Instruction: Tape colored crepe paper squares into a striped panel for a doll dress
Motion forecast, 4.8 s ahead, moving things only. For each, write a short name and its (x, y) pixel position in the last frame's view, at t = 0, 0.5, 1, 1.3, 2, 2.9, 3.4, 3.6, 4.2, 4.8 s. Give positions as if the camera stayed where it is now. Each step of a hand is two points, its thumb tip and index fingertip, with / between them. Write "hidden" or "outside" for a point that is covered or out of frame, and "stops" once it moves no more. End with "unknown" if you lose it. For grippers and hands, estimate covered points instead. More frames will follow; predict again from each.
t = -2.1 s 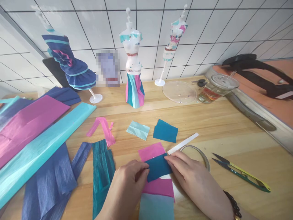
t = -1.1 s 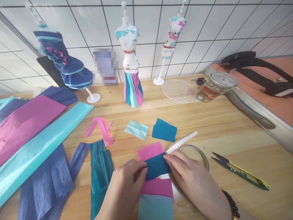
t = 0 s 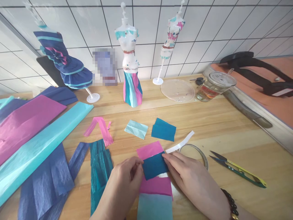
magenta crepe paper square: (157, 186) (157, 186) (157, 186) (157, 186) (157, 186) (149, 201) (139, 205) (143, 205) stops
left hand: (141, 165)/(144, 168) (136, 162)/(139, 160) (139, 166)/(144, 165) (141, 168)/(146, 171) (138, 175)/(139, 184) (135, 194)/(138, 206) (119, 193)/(123, 202) (129, 182)/(137, 179) (142, 180)/(150, 190) (131, 156)/(133, 158)
right hand: (169, 162)/(162, 162) (162, 172)/(154, 162) (151, 178)/(148, 162) (161, 168)/(161, 156) (166, 168)/(163, 162) (156, 218)/(161, 210) (159, 182)/(157, 177) (158, 185)/(159, 184) (162, 181)/(160, 181) (170, 168)/(178, 178)

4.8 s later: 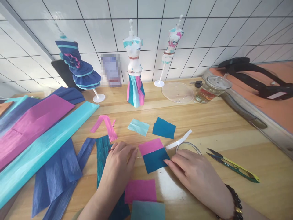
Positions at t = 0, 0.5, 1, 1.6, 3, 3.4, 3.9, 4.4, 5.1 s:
dark teal crepe paper square: (156, 159) (155, 159) (155, 159) (156, 159) (158, 158) (161, 160) (163, 161) (162, 161) (160, 158)
left hand: (134, 150)/(136, 152) (135, 156)/(137, 161) (140, 156)/(140, 164) (146, 154)/(140, 155) (151, 155)/(148, 151) (153, 157)/(148, 143) (154, 161)/(150, 143) (157, 158)/(145, 139) (152, 151)/(139, 135)
right hand: (169, 160)/(176, 170) (161, 167)/(159, 169) (161, 167)/(157, 163) (167, 161)/(165, 162) (177, 157)/(167, 143) (179, 154)/(170, 142) (176, 149)/(169, 145) stops

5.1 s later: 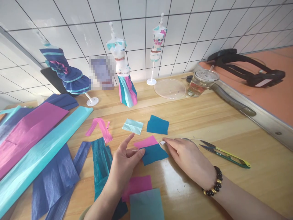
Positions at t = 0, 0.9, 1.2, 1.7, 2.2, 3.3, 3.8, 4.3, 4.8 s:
yellow and green thread snips: (225, 155) (225, 155) (225, 155) (241, 155) (184, 161) (170, 153) (169, 153) (168, 152) (170, 155)
left hand: (145, 148)/(133, 135) (146, 152)/(136, 138) stops
right hand: (170, 144)/(163, 141) (183, 140)/(179, 127) (226, 150)/(222, 136) (233, 161)/(228, 145) (186, 168)/(178, 153) (183, 172)/(167, 150) (183, 171)/(167, 150) (182, 171)/(168, 150) (183, 169)/(170, 148)

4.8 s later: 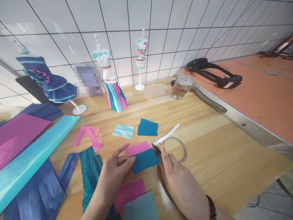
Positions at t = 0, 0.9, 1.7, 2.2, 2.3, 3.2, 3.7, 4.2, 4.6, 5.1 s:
dark teal crepe paper square: (146, 161) (135, 156) (130, 155) (134, 158) (134, 156) (133, 156) (131, 157) (131, 157) (135, 156) (138, 154)
bright pink crepe paper square: (138, 149) (131, 144) (126, 142) (130, 145) (129, 145) (132, 142) stops
yellow and green thread snips: (160, 155) (201, 152) (197, 159) stops
left hand: (137, 155)/(129, 145) (125, 155)/(120, 141) (116, 149)/(107, 140) (118, 155)/(119, 152) (120, 156)/(124, 156) (124, 156)/(127, 154) (117, 157)/(119, 163) (124, 158)/(127, 154) (125, 160)/(130, 159) (124, 161)/(129, 158)
right hand: (173, 167)/(160, 148) (189, 157)/(185, 142) (139, 140)/(133, 128) (142, 143)/(133, 134) (142, 143)/(134, 133) (143, 152)/(135, 146) (142, 159)/(134, 152) (142, 158)/(135, 153) (147, 152)/(134, 150) (156, 149)/(150, 145)

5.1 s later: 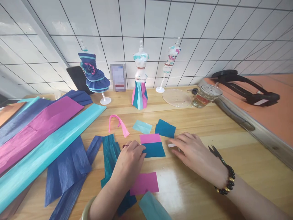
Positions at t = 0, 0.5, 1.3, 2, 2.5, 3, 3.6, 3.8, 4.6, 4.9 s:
roll of double-sided tape: (191, 153) (191, 153) (192, 150) (181, 152) (162, 166) (179, 159) (186, 154) (185, 155) (188, 156) (196, 150)
left hand: (142, 152)/(146, 151) (146, 152)/(150, 150) (148, 154)/(153, 156) (149, 156)/(153, 154) (157, 163)/(158, 155) (150, 152)/(148, 156) (158, 163)/(158, 158) (153, 158)/(155, 166) (147, 158)/(144, 166) (154, 164)/(153, 175)
right hand: (174, 149)/(168, 143) (190, 179)/(182, 183) (188, 154)/(184, 159) (191, 154)/(196, 163) (171, 167)/(171, 177) (177, 163)/(173, 170) (189, 174)/(171, 163) (185, 171)/(170, 161) (184, 160)/(179, 159) (198, 170)/(185, 160)

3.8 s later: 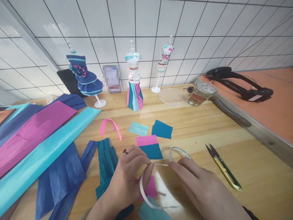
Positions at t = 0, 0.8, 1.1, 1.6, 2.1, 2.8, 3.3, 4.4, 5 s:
roll of double-sided tape: (182, 158) (184, 160) (192, 152) (192, 156) (188, 153) hidden hidden (189, 155) (189, 155)
left hand: (149, 163)/(151, 171) (143, 163)/(140, 171) (150, 169)/(150, 180) (154, 182)/(157, 200) (153, 187)/(154, 201) (153, 188)/(154, 198) (153, 188)/(153, 197) (148, 180)/(150, 190) (157, 188)/(155, 192)
right hand: (183, 175)/(167, 165) (181, 163)/(176, 162) (196, 172)/(182, 162) (167, 160)/(160, 156) (165, 158)/(157, 155) (166, 156)/(159, 154) (164, 156)/(158, 156) (163, 153)/(163, 158) (160, 161)/(153, 161)

